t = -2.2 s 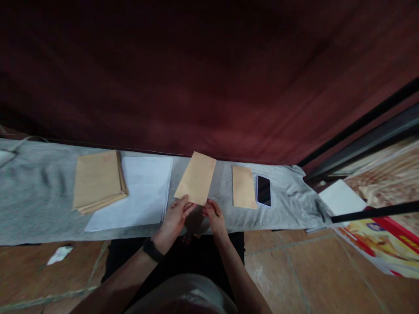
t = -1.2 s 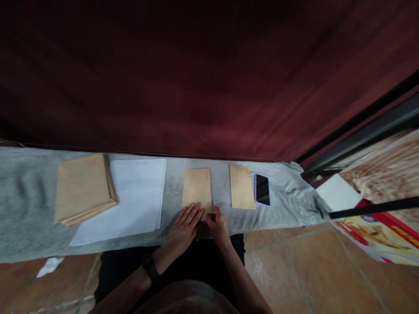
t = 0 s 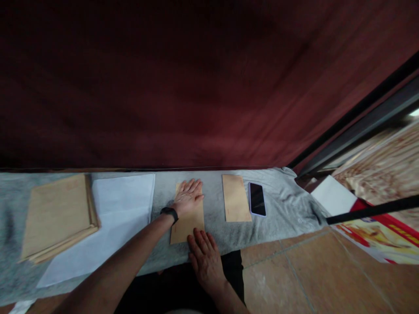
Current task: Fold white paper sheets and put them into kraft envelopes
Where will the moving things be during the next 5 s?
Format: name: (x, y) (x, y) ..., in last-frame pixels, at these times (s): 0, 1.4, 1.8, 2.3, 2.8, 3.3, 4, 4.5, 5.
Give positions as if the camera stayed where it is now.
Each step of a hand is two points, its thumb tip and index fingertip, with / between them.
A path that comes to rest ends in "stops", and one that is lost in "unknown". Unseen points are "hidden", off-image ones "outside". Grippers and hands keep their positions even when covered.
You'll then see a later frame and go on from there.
left hand: (202, 196)/(203, 184) (195, 264)/(193, 242) (198, 264)/(200, 240) (202, 264)/(200, 238) (194, 265)/(195, 243) (179, 263)/(189, 242) (198, 235)/(202, 217) (200, 200)/(203, 189) (192, 241)/(202, 226)
right hand: (193, 254)/(189, 236) (191, 243)/(186, 230) (187, 218)/(185, 204) (190, 200)/(191, 186) (193, 243)/(189, 226) (192, 261)/(190, 240) (198, 258)/(196, 240) (202, 259)/(196, 239) (201, 258)/(196, 239)

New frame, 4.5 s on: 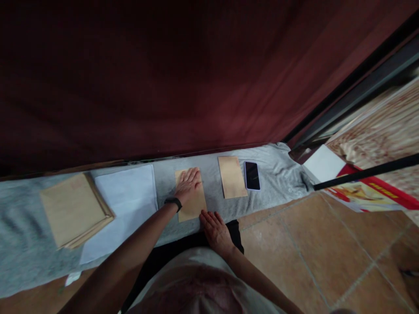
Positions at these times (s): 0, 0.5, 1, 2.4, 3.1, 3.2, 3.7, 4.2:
kraft envelope: (191, 194) (190, 191) (190, 192) (191, 185) (189, 188) (189, 191) (195, 180) (189, 189)
left hand: (199, 183)/(200, 174) (196, 218)/(203, 206) (193, 236)/(197, 217) (186, 206)/(188, 195) (180, 197)/(175, 197) (180, 198)/(175, 197) (179, 192)/(188, 195) (194, 211)/(191, 205)
right hand: (206, 230)/(199, 216) (206, 229)/(200, 216) (201, 231)/(198, 216) (208, 205)/(199, 198) (208, 200)/(210, 207) (210, 199)/(210, 205) (210, 199)/(202, 192) (200, 218)/(195, 207)

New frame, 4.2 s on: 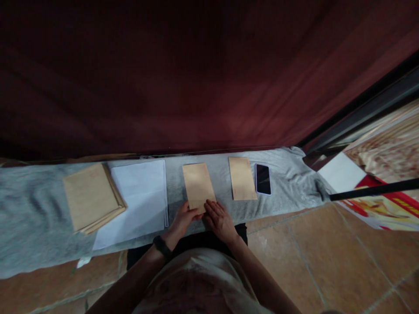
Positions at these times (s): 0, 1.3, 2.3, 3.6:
left hand: (202, 209)/(199, 203) (210, 181)/(211, 171) (201, 233)/(204, 213) (189, 221)/(201, 212)
right hand: (208, 217)/(203, 205) (205, 222)/(202, 209) (213, 222)/(211, 209) (210, 222)/(208, 209)

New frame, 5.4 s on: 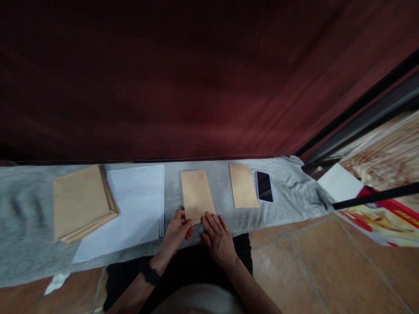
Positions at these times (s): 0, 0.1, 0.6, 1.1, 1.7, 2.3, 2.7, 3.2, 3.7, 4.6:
left hand: (194, 219)/(189, 215) (192, 219)/(187, 215) (209, 242)/(206, 220) (207, 245)/(203, 220) (208, 221)/(205, 203) (208, 189)/(205, 177) (208, 189)/(207, 177) (207, 227)/(209, 211) (202, 239)/(205, 219) (190, 223)/(186, 210)
right hand: (204, 234)/(202, 218) (205, 234)/(202, 218) (204, 235)/(201, 220) (210, 231)/(208, 217) (214, 230)/(211, 216) (214, 229)/(211, 215) (213, 229)/(211, 215) (213, 230)/(211, 216) (207, 232)/(203, 217) (213, 229)/(210, 215)

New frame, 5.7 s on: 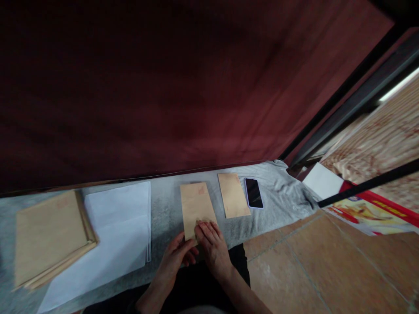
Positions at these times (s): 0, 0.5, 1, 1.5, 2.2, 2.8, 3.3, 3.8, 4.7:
kraft envelope: (198, 209) (199, 202) (192, 212) (228, 193) (233, 195) stops
left hand: (197, 239)/(196, 239) (195, 230)/(196, 223) (194, 231)/(192, 229) (195, 233)/(194, 233) (195, 238)/(195, 237) (196, 240)/(196, 238) (195, 242)/(196, 238) (182, 250)/(185, 246) (138, 270)/(140, 255)
right hand: (204, 243)/(194, 228) (215, 220)/(207, 213) (213, 233)/(209, 237) (238, 214)/(239, 223) (242, 211)/(245, 216) (242, 210)/(243, 216) (243, 212)/(242, 217) (236, 219)/(235, 223) (212, 229)/(207, 227)

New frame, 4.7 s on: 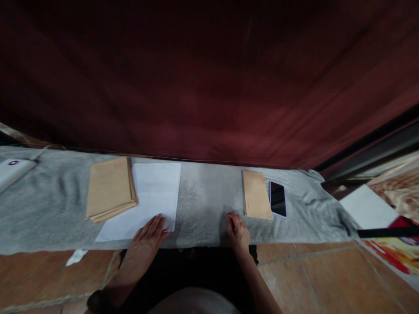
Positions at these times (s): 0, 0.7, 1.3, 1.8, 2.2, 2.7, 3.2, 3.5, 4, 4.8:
white paper sheet: (148, 199) (189, 210) (216, 204) (217, 201) (217, 198) (218, 196) (219, 198) (219, 198) (219, 197) (219, 203)
left hand: (164, 234)/(166, 222) (213, 233)/(216, 232) (207, 229)/(210, 222) (204, 225)/(209, 216) (209, 205)/(212, 192) (208, 194)/(204, 181) (220, 180)/(220, 170) (213, 183)/(209, 172) (210, 219)/(212, 205) (200, 229)/(198, 211)
right hand: (230, 220)/(225, 217) (233, 216)/(226, 216) (232, 210)/(230, 212) (227, 210)/(229, 198) (211, 202)/(213, 191) (217, 203)/(223, 191) (216, 203)/(223, 191) (217, 203)/(223, 191) (217, 203)/(223, 191) (221, 218)/(225, 204)

